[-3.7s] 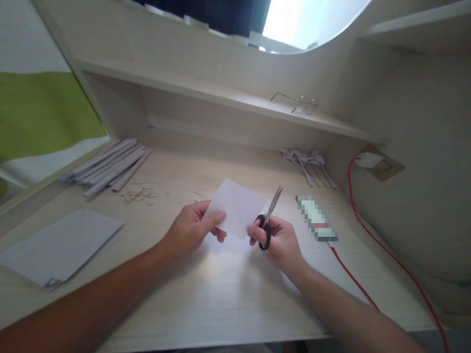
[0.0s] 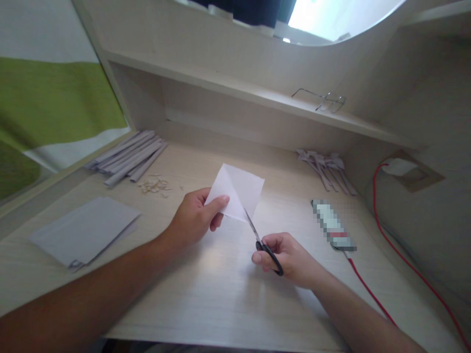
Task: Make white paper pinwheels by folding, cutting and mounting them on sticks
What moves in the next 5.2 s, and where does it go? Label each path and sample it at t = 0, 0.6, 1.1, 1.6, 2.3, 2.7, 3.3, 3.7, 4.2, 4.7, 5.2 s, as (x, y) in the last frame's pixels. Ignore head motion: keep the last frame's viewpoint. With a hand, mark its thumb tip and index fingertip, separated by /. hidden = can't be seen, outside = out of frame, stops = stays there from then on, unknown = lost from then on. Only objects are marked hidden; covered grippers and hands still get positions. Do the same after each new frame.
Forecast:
creased white paper square: (235, 193) (235, 193) (238, 196) (239, 198) (240, 198) (240, 198) (242, 200) (242, 201) (242, 202) stops
left hand: (230, 198)/(218, 218) (230, 199)/(219, 215) (232, 201)/(220, 220) (234, 204)/(221, 222) (234, 204)/(221, 223) (235, 205)/(222, 223) (236, 207)/(223, 224) (236, 208)/(224, 224) (236, 209)/(225, 225) (236, 210)/(224, 225) (237, 212)/(228, 224)

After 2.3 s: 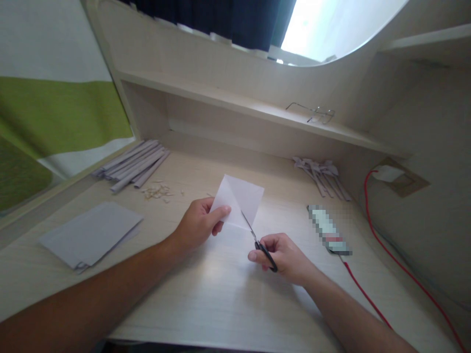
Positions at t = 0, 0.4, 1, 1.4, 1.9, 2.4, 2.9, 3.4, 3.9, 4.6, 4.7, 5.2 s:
creased white paper square: (238, 202) (238, 202) (240, 204) (240, 204) (240, 206) (241, 206) (238, 209) (237, 210) (238, 210) (231, 202) (235, 208) (239, 211)
black-handled scissors: (258, 241) (258, 242) (258, 242) (258, 241) (258, 242) (259, 243) (258, 244) (257, 245) (258, 245) (272, 218) (277, 214) (281, 216)
left hand: (233, 208)/(220, 225) (233, 209)/(221, 225) (234, 210)/(223, 226) (234, 211)/(223, 227) (234, 213)/(224, 227) (234, 213)/(223, 228) (235, 215)/(227, 227) (236, 215)/(228, 224) (235, 216)/(227, 226) (233, 208)/(223, 222) (237, 213)/(226, 227) (238, 219)/(232, 228)
right hand: (246, 257)/(263, 268) (246, 257)/(263, 267) (246, 257)/(264, 267) (247, 257)/(263, 267) (247, 257)/(263, 267) (247, 257)/(263, 267) (245, 258)/(264, 266) (244, 260)/(263, 269) (245, 260)/(265, 268) (265, 236)/(274, 235) (271, 230)/(280, 229) (287, 224)/(287, 223)

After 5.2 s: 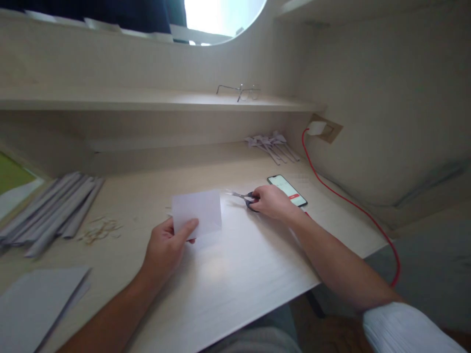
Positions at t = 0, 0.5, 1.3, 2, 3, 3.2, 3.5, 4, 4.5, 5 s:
creased white paper square: (197, 214) (203, 217) (207, 221) (212, 240) (207, 231) (201, 229) (195, 225) stops
black-handled scissors: (246, 198) (249, 208) (246, 205) stops
left hand: (198, 222)/(196, 232) (203, 222)/(202, 221) (215, 229)/(212, 224) (216, 242)/(216, 238) (213, 235)/(211, 232) (207, 227)/(208, 225) (201, 223)/(203, 217) (207, 226)/(203, 222) stops
right hand: (253, 203)/(253, 202) (258, 211)/(258, 208) (222, 228)/(224, 228) (220, 232)/(222, 233) (222, 227)/(225, 207) (227, 225)/(226, 212) (224, 242)/(217, 246) (224, 237)/(221, 238) stops

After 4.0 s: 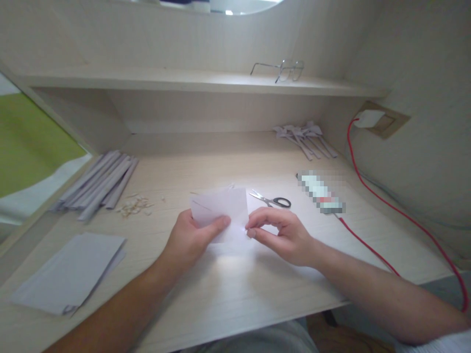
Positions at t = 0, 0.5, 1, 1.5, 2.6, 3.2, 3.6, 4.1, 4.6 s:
right hand: (251, 233)/(248, 233) (251, 230)/(249, 230) (249, 230)/(247, 231) (249, 231)/(246, 232) (249, 229)/(247, 229) (250, 228)/(247, 225) (251, 228)/(248, 226) (253, 226)/(252, 223) (250, 226)/(254, 222)

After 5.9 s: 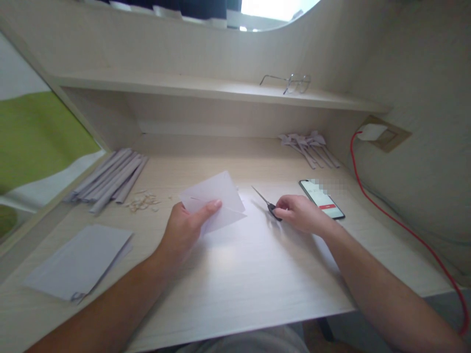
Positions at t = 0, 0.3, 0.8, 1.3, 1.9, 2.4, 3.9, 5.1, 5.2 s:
creased white paper square: (214, 202) (208, 198) (201, 195) (202, 195) (203, 196) hidden (231, 220) stops
black-handled scissors: (269, 205) (262, 202) (257, 213) (256, 221) (256, 222) (257, 222) (264, 223) stops
left hand: (222, 201)/(219, 196) (217, 195)/(214, 193) (211, 192)/(208, 188) stops
right hand: (276, 211)/(278, 215) (266, 213)/(264, 213) (253, 233)/(260, 227) (251, 239)/(262, 232) (251, 238)/(264, 233) (252, 239)/(267, 233) (258, 223)/(254, 224) (254, 233)/(253, 235) (254, 233)/(254, 235)

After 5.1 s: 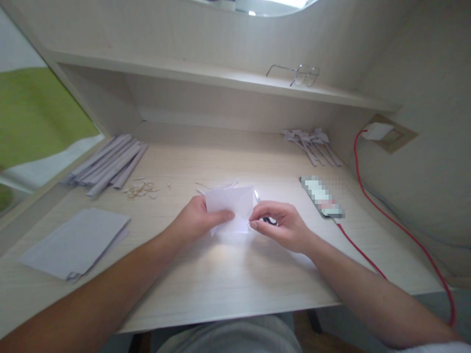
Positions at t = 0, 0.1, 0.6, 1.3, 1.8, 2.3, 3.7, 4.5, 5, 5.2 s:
creased white paper square: (231, 211) (232, 211) (232, 211) (230, 209) (230, 209) (228, 209) (211, 189) (201, 183) stops
black-handled scissors: (265, 213) (265, 213) (265, 213) (265, 213) (265, 213) (265, 213) (264, 205) (256, 205) (256, 206) (254, 213)
left hand: (236, 216)/(233, 211) (237, 216)/(234, 212) (238, 216)/(235, 209) (236, 213)/(236, 207) (235, 211)/(234, 210) (234, 209)/(232, 208) (220, 187)/(215, 191) (209, 184)/(209, 180) stops
right hand: (253, 224)/(251, 226) (252, 224)/(252, 226) (253, 223)/(253, 223) (254, 221)/(254, 220) (253, 219)/(255, 216) (254, 216)/(257, 212) (267, 209)/(267, 214) (252, 221)/(263, 219) (253, 223)/(266, 221) (254, 230)/(264, 226)

